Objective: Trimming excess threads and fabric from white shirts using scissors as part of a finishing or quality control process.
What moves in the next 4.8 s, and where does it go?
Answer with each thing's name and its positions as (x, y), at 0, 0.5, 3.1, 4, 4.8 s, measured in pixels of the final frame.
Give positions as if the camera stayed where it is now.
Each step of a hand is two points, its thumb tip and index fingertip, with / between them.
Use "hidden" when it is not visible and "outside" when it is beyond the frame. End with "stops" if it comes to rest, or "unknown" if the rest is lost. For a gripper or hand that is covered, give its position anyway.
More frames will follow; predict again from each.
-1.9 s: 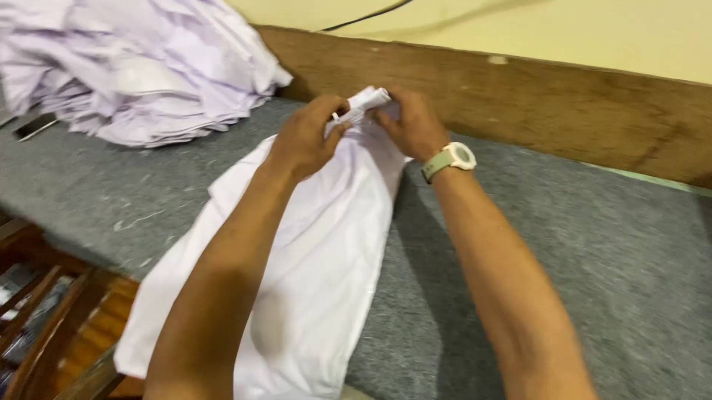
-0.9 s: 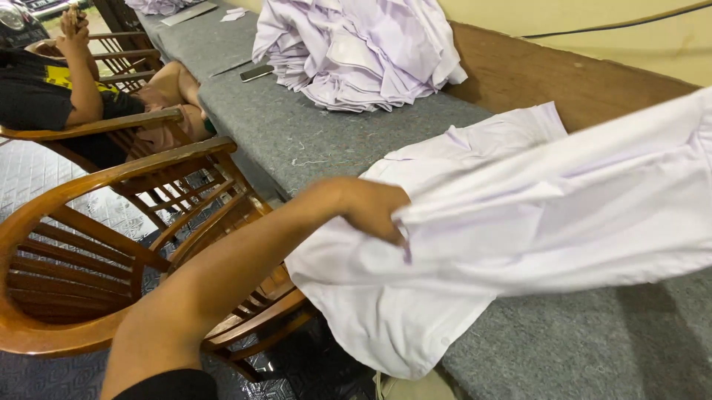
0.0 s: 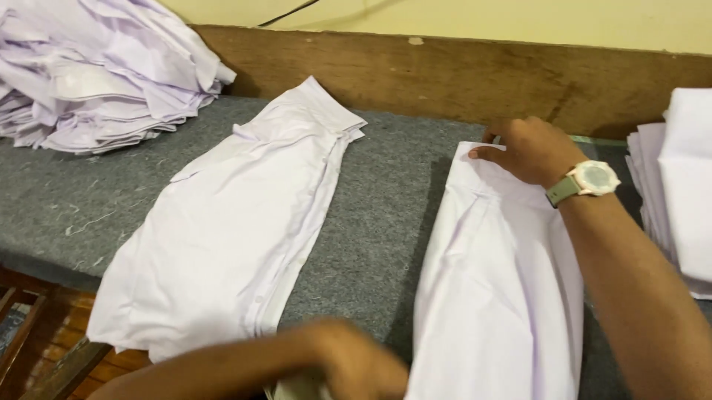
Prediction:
white collared shirt: (495, 317) (485, 319) (495, 335) (457, 289) (453, 294)
left hand: outside (504, 213)/(467, 193) (319, 246)/(304, 192) (435, 194)/(453, 165) (440, 176)/(446, 172)
right hand: (472, 154)/(490, 151) (474, 145)/(465, 157) unknown

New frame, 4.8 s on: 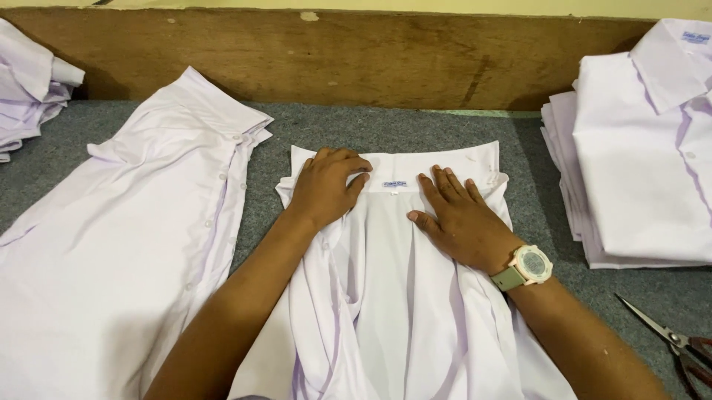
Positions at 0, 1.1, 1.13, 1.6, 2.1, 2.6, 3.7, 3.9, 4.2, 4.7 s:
white collared shirt: (395, 300) (399, 284) stops
scissors with dark red handles: (679, 341) (679, 339) (680, 339) (682, 352) (630, 308) (321, 186) (315, 189) (316, 189) stops
left hand: (361, 176)/(368, 169) (346, 157)/(346, 143) (345, 155)/(345, 144) (279, 136)/(273, 135) (276, 172)/(278, 175) (274, 181)/(275, 167) (275, 180)/(274, 182) (271, 177)/(273, 181) (268, 175)/(271, 181) (265, 175)/(267, 186)
right hand: (411, 211)/(419, 179) (679, 352)/(675, 332) (681, 359)/(676, 337) (689, 377)/(687, 338) (591, 333)/(611, 262) (344, 206)/(335, 173) (334, 212)/(328, 182) (334, 211)/(329, 183) stops

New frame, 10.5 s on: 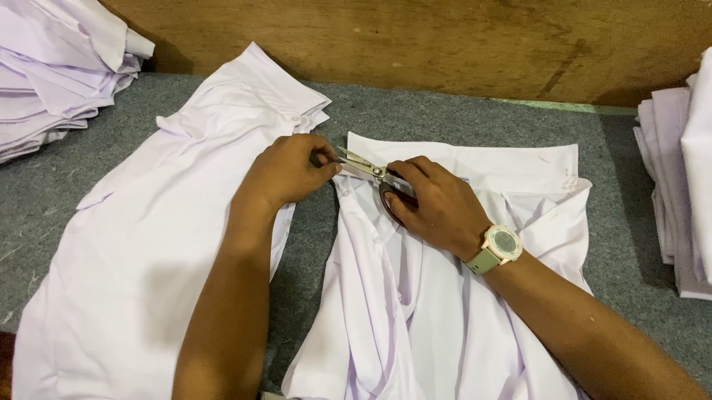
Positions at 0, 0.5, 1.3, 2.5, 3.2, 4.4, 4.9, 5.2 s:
left hand: (331, 169)/(335, 163) (326, 166)/(330, 168) (326, 169)/(327, 173) (327, 168)/(326, 175) (328, 167)/(329, 175) (330, 164)/(328, 174) (324, 149)/(330, 149) (335, 167)/(336, 160)
right hand: (390, 196)/(390, 166) (395, 203)/(394, 178) (396, 211)/(393, 184) (392, 207)/(388, 182) (392, 208)/(388, 182) (386, 202)/(382, 179) (393, 199)/(391, 170) (399, 191)/(400, 159)

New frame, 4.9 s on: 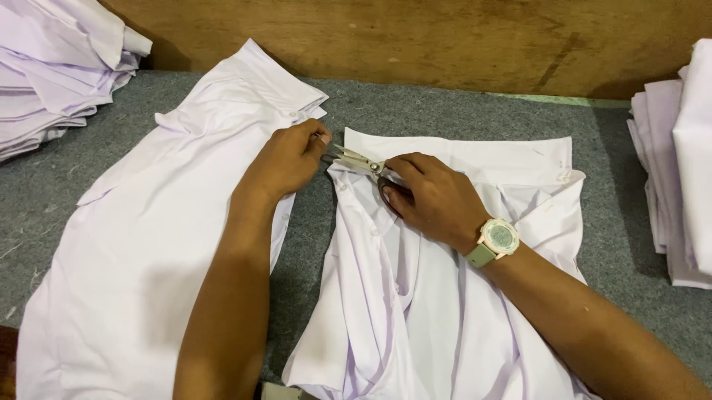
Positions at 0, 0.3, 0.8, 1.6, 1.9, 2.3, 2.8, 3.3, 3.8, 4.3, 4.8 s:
scissors with dark red handles: (384, 173) (390, 165) (391, 182) (381, 194) (381, 195) (381, 192) (379, 193) (378, 192) (377, 193) (377, 192) (373, 189)
left hand: (321, 143)/(327, 143) (332, 161)/(333, 154) (325, 158)/(332, 145) (325, 158)/(326, 165) stops
right hand: (389, 191)/(387, 163) (395, 183)/(395, 152) (392, 169)/(377, 174) (383, 180)/(386, 208) (381, 180)/(387, 211) (383, 174)/(385, 209) (380, 171)/(380, 206) (382, 175)/(381, 212) (379, 178)/(379, 214) (372, 174)/(372, 214) (366, 177)/(369, 214)

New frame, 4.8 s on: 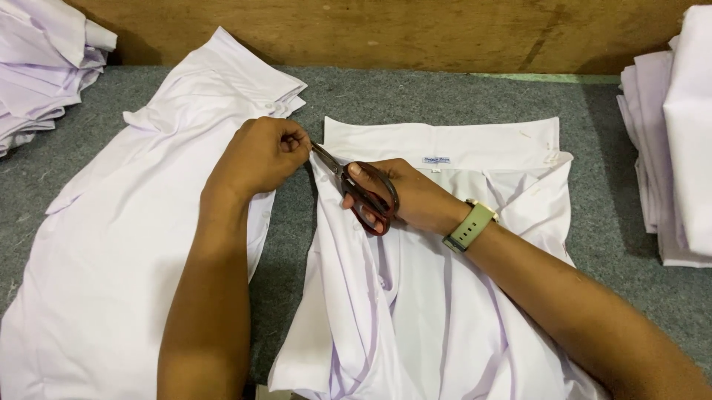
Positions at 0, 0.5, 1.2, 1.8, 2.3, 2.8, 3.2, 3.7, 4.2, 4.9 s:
scissors with dark red handles: (350, 181) (347, 180) (346, 180) (346, 180) (345, 180) (343, 178) (358, 151) (365, 157) stops
right hand: (342, 168)/(349, 207) (334, 162)/(346, 206) (330, 166)/(345, 205) (335, 159)/(345, 200) (339, 161)/(348, 199) (333, 158)/(345, 201) (355, 142)/(342, 150) (373, 177)/(358, 144) (381, 182)/(366, 151) (378, 180)/(364, 151)

